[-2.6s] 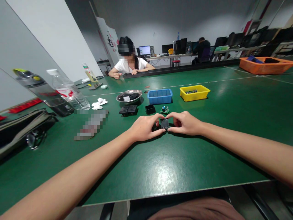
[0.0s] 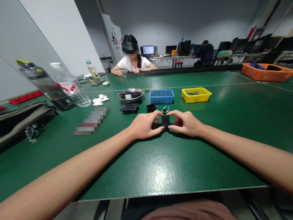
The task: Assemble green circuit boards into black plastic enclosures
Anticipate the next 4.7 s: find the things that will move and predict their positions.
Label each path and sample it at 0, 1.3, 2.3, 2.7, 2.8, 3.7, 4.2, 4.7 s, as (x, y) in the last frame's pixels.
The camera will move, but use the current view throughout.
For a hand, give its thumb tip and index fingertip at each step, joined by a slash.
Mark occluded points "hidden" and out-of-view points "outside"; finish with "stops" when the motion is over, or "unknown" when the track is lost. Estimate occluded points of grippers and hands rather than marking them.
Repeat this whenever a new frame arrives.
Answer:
flat black plastic lid: (166, 121) (165, 120) (178, 111) hidden hidden hidden hidden hidden
black plastic SPD enclosure: (152, 108) (152, 108) (152, 109) (154, 112) (155, 112) (158, 116) (156, 112) (157, 113)
green circuit board: (165, 111) (165, 111) (165, 111) (165, 111) (164, 111) (171, 116) (168, 119) (170, 117)
left hand: (163, 128)/(162, 118) (166, 126)/(165, 116) (154, 117)/(153, 110) (154, 115)/(153, 114) (154, 116)/(152, 112) (156, 119)/(157, 113) stops
right hand: (169, 128)/(166, 118) (165, 123)/(170, 127) (181, 110)/(182, 113) (168, 120)/(163, 110) (167, 122)/(162, 114) (169, 118)/(171, 116) (169, 117)/(170, 118) (173, 115)/(170, 114)

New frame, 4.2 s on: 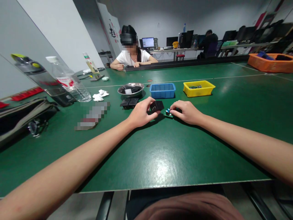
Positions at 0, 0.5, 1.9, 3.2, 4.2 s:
right hand: (170, 112)/(171, 113) (174, 109)/(171, 108) (171, 113)/(169, 106) (172, 115)/(170, 110) (172, 114)/(169, 112)

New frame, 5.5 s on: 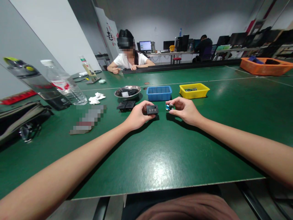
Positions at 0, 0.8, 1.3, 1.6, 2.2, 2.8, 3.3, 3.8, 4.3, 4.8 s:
green circuit board: (170, 108) (169, 108) (170, 108) (169, 109) (169, 113) (168, 115) (169, 112) stops
right hand: (168, 114)/(171, 107) (168, 114)/(170, 106) (168, 114)/(171, 106) (168, 115)/(171, 107) (168, 117)/(167, 112) (169, 119)/(166, 115) (167, 116)/(169, 111) (168, 117)/(170, 112) (176, 111)/(174, 111) (177, 99)/(180, 105)

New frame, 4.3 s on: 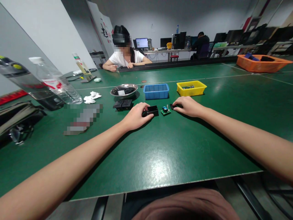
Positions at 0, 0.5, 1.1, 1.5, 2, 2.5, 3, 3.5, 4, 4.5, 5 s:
flat black plastic lid: (173, 107) (176, 102) (174, 101) (177, 106) hidden hidden hidden hidden (173, 108) stops
black plastic SPD enclosure: (152, 111) (152, 111) (153, 111) (153, 111) (153, 111) (153, 111) (155, 113) (157, 113) (157, 117) stops
left hand: (153, 115)/(150, 111) (153, 115)/(150, 111) (153, 115)/(150, 111) (153, 116)/(150, 111) (152, 116)/(150, 110) (151, 115)/(151, 108) (155, 118)/(156, 110) (158, 118)/(157, 111) (162, 123)/(160, 112) (164, 124)/(162, 113) (165, 124)/(162, 112)
right hand: (173, 109)/(171, 109) (175, 97)/(177, 103) (174, 98)/(177, 101) (178, 105)/(177, 103) (169, 114)/(165, 108) (167, 116)/(165, 112) (166, 116)/(161, 111) (163, 116)/(162, 112) (161, 116)/(161, 117) stops

